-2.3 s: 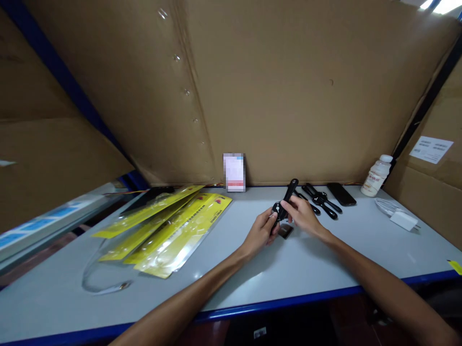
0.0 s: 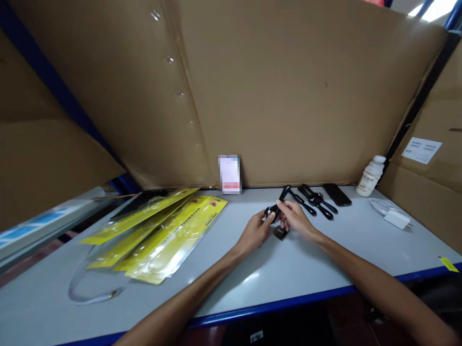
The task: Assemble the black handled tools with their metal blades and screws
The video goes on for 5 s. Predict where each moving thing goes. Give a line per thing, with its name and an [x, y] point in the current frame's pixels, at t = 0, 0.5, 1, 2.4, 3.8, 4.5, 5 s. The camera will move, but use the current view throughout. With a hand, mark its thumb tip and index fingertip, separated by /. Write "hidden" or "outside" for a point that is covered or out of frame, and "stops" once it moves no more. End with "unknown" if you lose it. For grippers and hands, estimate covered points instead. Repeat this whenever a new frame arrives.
black two-handled spokeshave body: [276, 210] [304, 197] [305, 208] [297, 201] stops
black two-handled spokeshave body: [300, 200] [300, 200] [300, 200] [300, 200] [245, 198] [254, 202] [247, 203]
square metal blade: [279, 234] [279, 234] [279, 234] [279, 234] [279, 234] [286, 231] [289, 215]
small black clamp cap: [269, 211] [278, 216] stops
left hand: [278, 211]/[276, 221] [279, 213]/[284, 215] [268, 207]/[269, 209] [262, 211]/[262, 204] [254, 197]/[254, 209] [262, 201]/[261, 214] [260, 204]/[262, 210]
right hand: [274, 202]/[277, 213] [302, 186]/[301, 190] [300, 199]/[300, 203] [288, 216]/[290, 217] [292, 206]/[291, 208] [287, 238]/[286, 225] unknown

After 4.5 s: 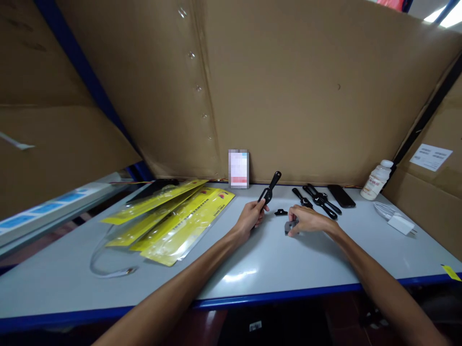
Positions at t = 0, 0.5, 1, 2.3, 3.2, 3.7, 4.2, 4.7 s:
black two-handled spokeshave body: [266, 195] [258, 196] [264, 205] [253, 196] [259, 190] [269, 192] [272, 191] [282, 194]
square metal blade: [290, 228] [296, 211] [304, 187] [309, 188] [279, 209] [278, 205] stops
left hand: [269, 197]/[267, 210] [266, 200]/[268, 206] [278, 210]/[274, 216] [270, 199]/[266, 206] [279, 202]/[275, 214] [281, 205]/[279, 217] [281, 204]/[280, 215] [279, 205]/[276, 215]

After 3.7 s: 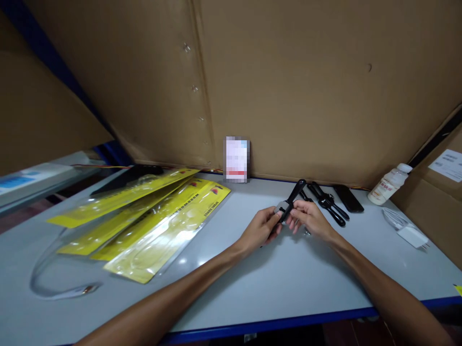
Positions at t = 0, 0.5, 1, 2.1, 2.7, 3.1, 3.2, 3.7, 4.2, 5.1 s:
black two-handled spokeshave body: [285, 209] [285, 208] [283, 208] [276, 208] [277, 207] [282, 211] [283, 211] [282, 211] [286, 230] [290, 223]
small black clamp cap: [285, 217] [285, 217] [285, 217] [294, 206] [290, 204] [285, 207] [286, 206] [292, 206] [288, 227] [292, 220]
left hand: [288, 210]/[284, 223] [288, 210]/[284, 221] [285, 210]/[279, 219] [280, 208]/[274, 216] [277, 208]/[276, 216] [282, 208]/[280, 220] [282, 209]/[281, 220] [282, 211]/[280, 220] [288, 225]/[281, 237] [290, 223]/[279, 231]
right hand: [287, 211]/[290, 217] [287, 210]/[290, 215] [291, 206]/[290, 210] [293, 206]/[298, 207] [287, 208]/[293, 209] [279, 210]/[288, 211] [279, 210]/[286, 212] [293, 206]/[296, 206] [288, 220]/[287, 224] [294, 227]/[283, 217]

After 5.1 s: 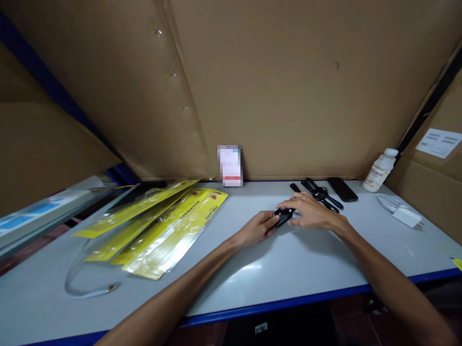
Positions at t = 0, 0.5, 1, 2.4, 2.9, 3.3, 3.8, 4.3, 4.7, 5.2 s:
small silver screws: [301, 225] [301, 225] [301, 225] [301, 225] [301, 225] [301, 225] [301, 225] [298, 223] [283, 209] [279, 211]
right hand: [289, 220]/[277, 212] [287, 219]/[280, 214] [286, 219]/[280, 214] [287, 219]/[290, 222] [288, 218]/[294, 224] [288, 219]/[293, 224] [299, 202]/[299, 208] [304, 225]/[301, 228] [285, 211]/[283, 213] [280, 212]/[278, 212]

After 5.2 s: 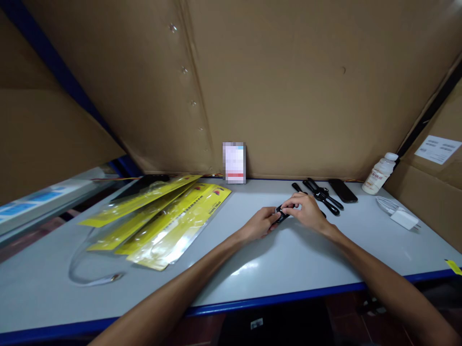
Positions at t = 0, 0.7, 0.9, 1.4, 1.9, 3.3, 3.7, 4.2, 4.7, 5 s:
black two-handled spokeshave body: [282, 213] [281, 216] [280, 216] [279, 219] [282, 220] stops
left hand: [283, 214]/[276, 221] [286, 215]/[277, 222] [286, 215]/[281, 220] [286, 215]/[282, 219] [283, 217]/[286, 219] [281, 221]/[288, 220] stops
right hand: [283, 210]/[280, 210] [283, 207]/[286, 212] [283, 207]/[283, 210] [279, 210]/[277, 216] [283, 209]/[284, 213] [284, 215]/[283, 213] [284, 211]/[288, 218] [285, 215]/[280, 212] [284, 210]/[289, 219] [286, 214]/[284, 212]

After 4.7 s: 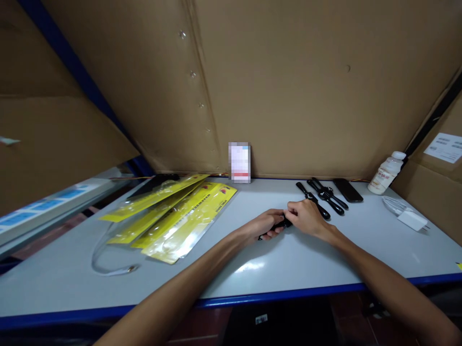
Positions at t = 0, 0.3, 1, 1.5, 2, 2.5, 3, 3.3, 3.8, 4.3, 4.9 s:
right hand: [287, 209]/[293, 218] [289, 213]/[288, 211] [286, 208]/[296, 220] [284, 211]/[296, 224] [284, 210]/[295, 223] [283, 211]/[294, 224] [285, 209]/[294, 221] [285, 209]/[297, 223] [295, 209]/[293, 207] [294, 217]/[299, 223] [294, 219]/[299, 223]

